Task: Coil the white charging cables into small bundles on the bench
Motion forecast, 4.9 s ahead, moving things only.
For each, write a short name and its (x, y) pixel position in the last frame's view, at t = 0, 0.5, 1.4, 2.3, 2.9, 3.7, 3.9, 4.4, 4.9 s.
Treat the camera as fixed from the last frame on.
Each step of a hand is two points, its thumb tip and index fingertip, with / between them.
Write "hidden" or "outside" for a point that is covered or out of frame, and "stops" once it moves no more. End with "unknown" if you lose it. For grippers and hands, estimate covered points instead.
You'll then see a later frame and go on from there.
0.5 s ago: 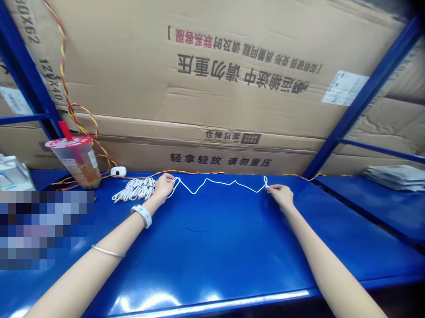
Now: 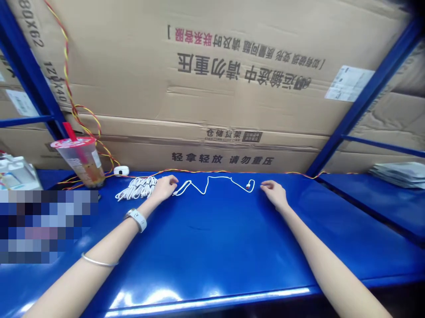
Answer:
white charging cable: (215, 181) (214, 181) (217, 180) (226, 212) stops
white charging cable: hidden hidden hidden (151, 183) (160, 187) (185, 202) (186, 202) (185, 195) (186, 198)
left hand: (176, 186)/(179, 184) (178, 192)/(179, 195) (172, 190)/(175, 188) (157, 189)/(152, 185) (165, 189)/(161, 189) (192, 201)/(189, 192) (195, 203)/(190, 195) (189, 193)/(190, 189) (189, 191)/(193, 192)
right hand: (262, 186)/(260, 183) (255, 186)/(251, 184) (270, 186)/(271, 183) (243, 173)/(243, 165) (190, 197)/(188, 192) (187, 197)/(187, 196) (188, 201)/(187, 199) stops

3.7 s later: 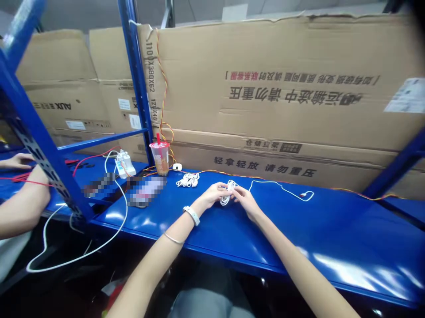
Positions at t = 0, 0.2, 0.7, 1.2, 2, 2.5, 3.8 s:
white charging cable: (228, 193) (229, 193) (229, 187) (229, 190) (212, 175) (224, 183) (230, 200)
black twist tie: hidden hidden (229, 187) (231, 190) (234, 185) (241, 185) (237, 211)
left hand: (234, 192)/(230, 187) (236, 194)/(231, 189) (233, 186)/(231, 185) (233, 184)/(234, 187) (225, 175)/(218, 178) (234, 183)/(234, 186) (233, 209)/(227, 209)
right hand: (231, 189)/(229, 189) (232, 191)/(229, 191) (232, 189)/(230, 190) (232, 190)/(230, 191) (248, 186)/(249, 191) (246, 182)/(246, 187) (244, 212)/(245, 214)

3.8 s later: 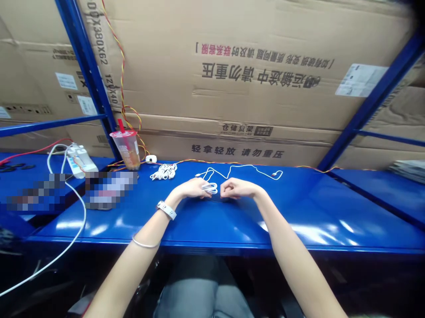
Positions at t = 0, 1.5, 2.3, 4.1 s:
white charging cable: (209, 187) (207, 179) (213, 173) (247, 179)
left hand: (212, 196)/(207, 197) (201, 164)/(210, 172) (206, 165)/(212, 164) (183, 174)/(187, 174)
right hand: (223, 198)/(224, 199) (208, 179)/(207, 178) (210, 179)/(211, 177) unknown

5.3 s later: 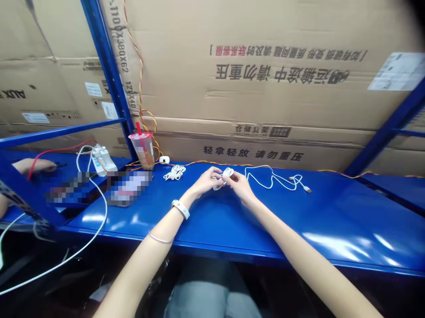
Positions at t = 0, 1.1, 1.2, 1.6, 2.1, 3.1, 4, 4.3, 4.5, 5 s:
white charging cable: (224, 178) (224, 174) (225, 175) (222, 174) (216, 179) (206, 171) (217, 184) (216, 185) (216, 185) (212, 181)
black twist tie: hidden (222, 178) (223, 178) (221, 179) (221, 180) (226, 176) (228, 200) (228, 202) stops
left hand: (225, 182)/(223, 173) (225, 181)/(221, 173) (224, 180)/(223, 175) (224, 184)/(226, 176) (223, 179)/(221, 176) (220, 175)/(213, 171) (221, 197)/(217, 189) (220, 199)/(217, 191) (219, 200)/(216, 191) (220, 190)/(215, 187)
right hand: (222, 176)/(222, 176) (223, 178)/(223, 180) (222, 179)/(221, 181) (221, 180)/(221, 182) (225, 181)/(227, 186) (236, 175)/(238, 179) (243, 203)/(242, 206) (241, 206)/(243, 208) (240, 207)/(243, 207) (236, 202)/(241, 199)

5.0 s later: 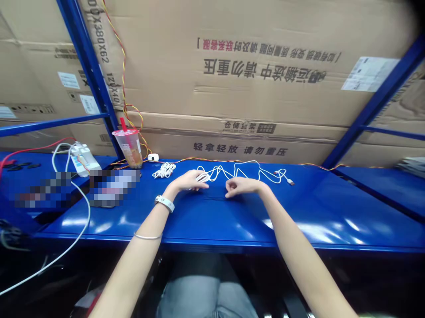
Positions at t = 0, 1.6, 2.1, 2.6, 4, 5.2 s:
white charging cable: (202, 178) (215, 172) (248, 173) (252, 175) (256, 175) (256, 175)
white charging cable: hidden hidden hidden hidden (172, 168) (212, 172)
left hand: (210, 186)/(205, 183) (201, 169)/(202, 167) (191, 165)/(191, 164) (192, 169)/(188, 163) (175, 172)/(175, 167) (216, 177)/(216, 174)
right hand: (225, 196)/(230, 193) (236, 167)/(235, 171) unknown

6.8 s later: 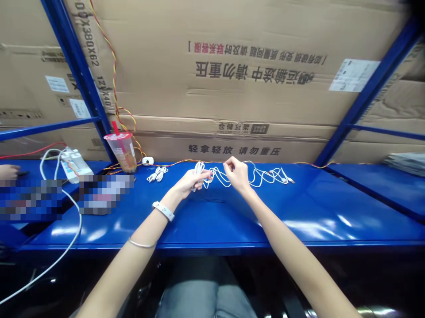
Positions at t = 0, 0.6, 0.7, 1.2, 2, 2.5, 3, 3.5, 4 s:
white charging cable: (199, 172) (199, 179) (199, 182) (201, 186) (203, 189) (202, 186) (205, 190) (207, 192) (209, 191)
black twist tie: (218, 170) (218, 185) (217, 190) (212, 197) stops
left hand: (212, 174)/(212, 175) (209, 188)/(208, 189) (207, 192)/(205, 193) (202, 197)/(200, 197) (205, 202)/(202, 199) (206, 202)/(202, 196) (206, 199)/(201, 197) (206, 196)/(205, 196) (209, 195)/(208, 195)
right hand: (226, 165)/(227, 169) (226, 182)/(228, 183) (227, 188)/(230, 189) (228, 197)/(228, 199) (228, 205)/(230, 205) (227, 205)/(230, 201) (220, 203)/(220, 202) (226, 199)/(223, 203) (228, 195)/(224, 197)

